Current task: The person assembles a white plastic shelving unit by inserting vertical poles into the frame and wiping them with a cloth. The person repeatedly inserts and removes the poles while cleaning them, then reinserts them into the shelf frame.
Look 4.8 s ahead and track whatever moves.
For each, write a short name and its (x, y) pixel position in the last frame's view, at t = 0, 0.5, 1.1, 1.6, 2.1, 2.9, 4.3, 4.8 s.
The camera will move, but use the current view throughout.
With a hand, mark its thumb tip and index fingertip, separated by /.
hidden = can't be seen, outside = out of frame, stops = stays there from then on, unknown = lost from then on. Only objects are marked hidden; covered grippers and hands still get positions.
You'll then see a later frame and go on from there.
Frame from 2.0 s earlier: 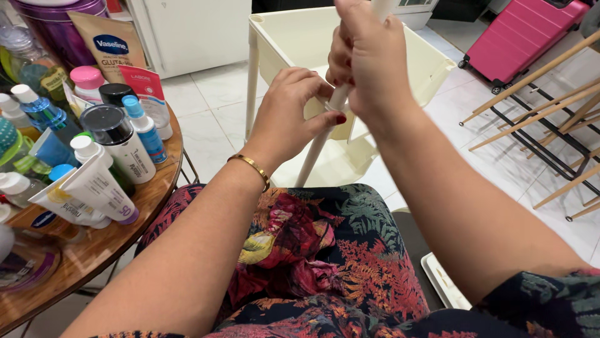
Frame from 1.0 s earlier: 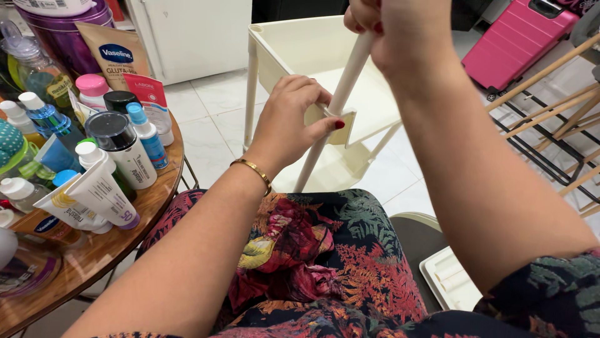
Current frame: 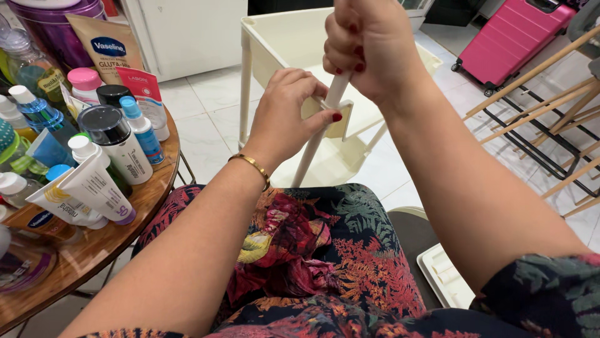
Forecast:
white plastic shelving cart: (326, 89) (326, 86) (343, 83) (356, 81) (354, 87) (364, 77) (371, 79) (369, 82)
white plastic pole: (356, 38) (356, 39) (369, 33) (385, 35) (378, 37) hidden (389, 5) (385, 18)
left hand: (336, 114)/(323, 99) (337, 116)/(324, 97) (339, 114)/(326, 93) (345, 116)/(334, 93) (340, 117)/(331, 96) (337, 111)/(325, 92) (340, 112)/(326, 93) (344, 113)/(330, 95)
right hand: outside/(369, 27) outside/(362, 39) outside/(353, 37) outside/(365, 48) (346, 5)/(358, 49) unknown

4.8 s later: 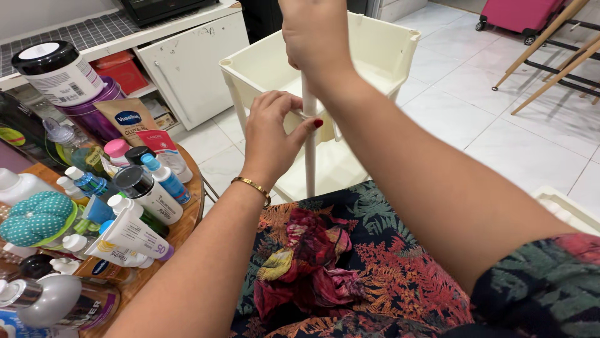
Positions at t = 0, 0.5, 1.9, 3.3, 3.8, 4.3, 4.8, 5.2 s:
white plastic shelving cart: (321, 94) (317, 95) (336, 106) (307, 134) stops
white plastic pole: (308, 39) (308, 46) (319, 60) (303, 108) stops
white plastic pole: hidden hidden hidden (533, 170) (371, 81) (365, 70) (359, 58) (353, 206)
pink and maroon patterned cloth: (305, 261) (305, 261) (305, 261) (356, 230) (392, 162) (407, 115) (399, 133) (331, 122)
left hand: (318, 124)/(300, 111) (317, 123)/(302, 111) (317, 124)/(308, 109) (359, 191)/(364, 185) (387, 125)/(404, 159) (404, 78)/(397, 97) (380, 91)/(390, 117) (313, 80)/(331, 85)
right hand: outside/(297, 21) outside/(305, 34) (293, 29)/(304, 66) (525, 190)/(549, 181) (396, 151)/(401, 133) (430, 119)/(419, 103) (399, 141)/(397, 113) (390, 142)/(386, 139)

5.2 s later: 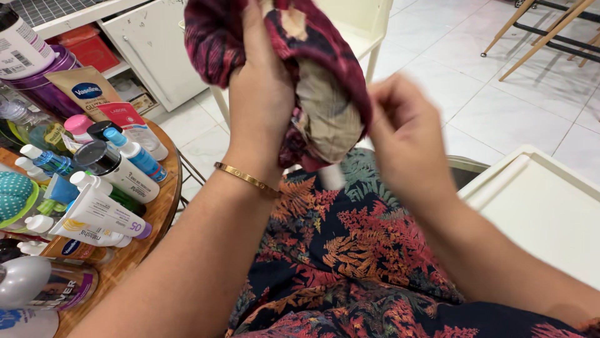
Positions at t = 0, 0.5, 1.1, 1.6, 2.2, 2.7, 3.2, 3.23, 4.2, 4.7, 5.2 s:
white plastic pole: (328, 172) hidden hidden (426, 63) (404, 78) (407, 80) (394, 86) (398, 86) (374, 82) (377, 73) (381, 64)
pink and maroon patterned cloth: (300, 80) (344, 121) (329, 133) (329, 150) (324, 169) (330, 173) (321, 173) (321, 175) (296, 185) (292, 186) (298, 186)
left hand: (276, 29)/(300, 39) (372, 73)/(380, 57) (366, 96)/(370, 85) (370, 120)/(382, 96) (371, 154)/(377, 139) (378, 139)/(385, 124) (367, 109)/(376, 109) (367, 114)/(376, 116) (353, 112)/(367, 108) (358, 103)/(372, 104) (362, 105)/(375, 106)
right hand: (360, 95)/(357, 93) (384, 26)/(373, 41) (401, 40)/(400, 57) outside/(460, 55) outside/(448, 48) (424, 14)/(422, 52) (420, 30)/(420, 61) (434, 21)/(434, 52) (360, 57)/(361, 65) (399, 36)/(399, 52) (409, 33)/(408, 54)

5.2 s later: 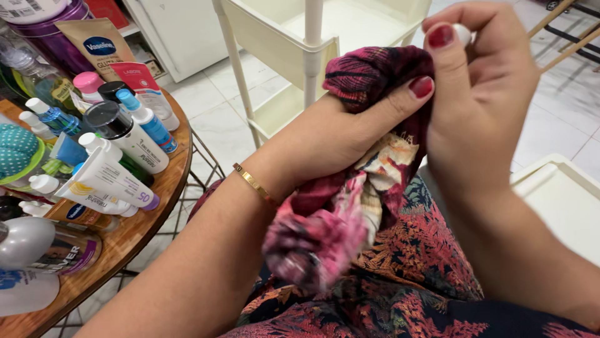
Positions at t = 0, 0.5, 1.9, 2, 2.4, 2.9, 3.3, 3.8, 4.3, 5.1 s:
white plastic shelving cart: (314, 42) (314, 42) (314, 42) (314, 42) (314, 42) (314, 42) (314, 42) (314, 42) (314, 42) (321, 59)
white plastic pole: (457, 38) (444, 35) (468, 57) (452, 24) (467, 68) (332, 168) (357, 118) (398, 36) (448, 68) (320, 93)
pink and maroon patterned cloth: (366, 164) (359, 164) (374, 173) (374, 172) (380, 176) (305, 92) (311, 79) (362, 133) (364, 174) (294, 217)
left hand: (436, 81)/(440, 87) (424, 71)/(431, 72) (445, 106)/(451, 102) (442, 97)/(450, 94) (443, 120)/(447, 116) outside/(292, 52) outside/(276, 19) (372, 28)/(386, 50) (430, 130)/(424, 94) (301, 47)/(283, 31)
right hand: (496, 5)/(485, 32) (462, 4)/(464, 30) (465, 17)/(456, 33) (449, 32)/(439, 44) (486, 10)/(476, 22) (341, 137)/(346, 122) (348, 123)/(339, 114) (408, 62)/(395, 36) outside/(485, 10) (300, 103)/(300, 73)

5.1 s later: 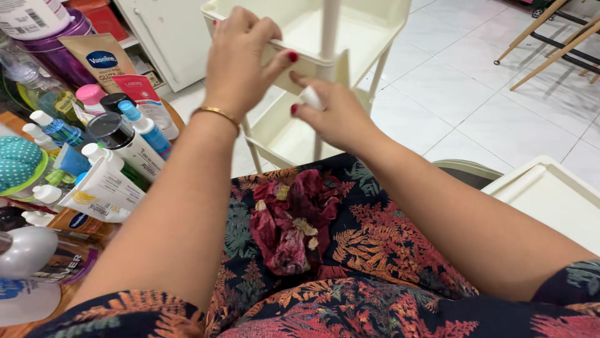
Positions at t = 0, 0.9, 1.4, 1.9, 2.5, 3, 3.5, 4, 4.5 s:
white plastic shelving cart: (309, 66) (313, 62) (304, 61) (309, 48) (305, 37) (305, 32) (305, 35) (308, 37) (313, 42)
white plastic pole: (312, 98) hidden hidden outside outside outside outside outside outside
left hand: (293, 55)/(275, 41) (315, 71)/(307, 62) (307, 64)/(295, 42) (307, 52)/(295, 48) (314, 55)/(299, 48) (310, 55)/(298, 50) (312, 58)/(299, 49) (311, 57)/(297, 50) (306, 59)/(293, 54)

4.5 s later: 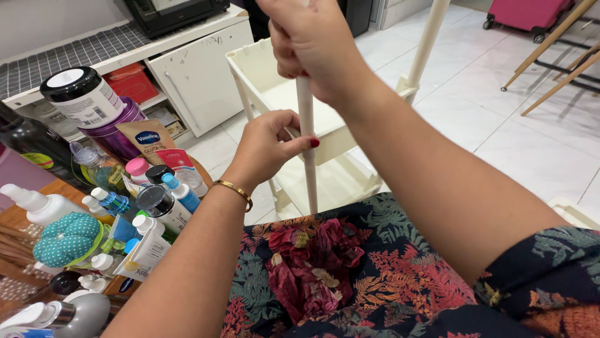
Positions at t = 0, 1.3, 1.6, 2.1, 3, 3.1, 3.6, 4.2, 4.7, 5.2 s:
white plastic shelving cart: (321, 127) (308, 130) (310, 124) (313, 118) (328, 120) (328, 121) (329, 122) (314, 108) (303, 119) (314, 118)
white plastic pole: (303, 66) (288, 70) (291, 65) (290, 60) (286, 67) (286, 66) (292, 64) (337, 33) (396, 24) (432, 13)
left hand: (316, 143)/(304, 137) (304, 140)/(294, 131) (303, 141)/(296, 134) (306, 140)/(299, 129) (307, 137)/(300, 128) (304, 137)/(300, 128) (309, 138)/(301, 126) (344, 121)/(318, 109) (285, 119)/(262, 108) (310, 121)/(302, 121)
right hand: outside/(298, 35) (255, 57)/(284, 78) (260, 42)/(280, 74) (258, 50)/(290, 77) (249, 17)/(269, 55) (247, 31)/(280, 60) (256, 22)/(277, 58) outside/(317, 28) (366, 19)/(389, 41) (407, 14)/(417, 39)

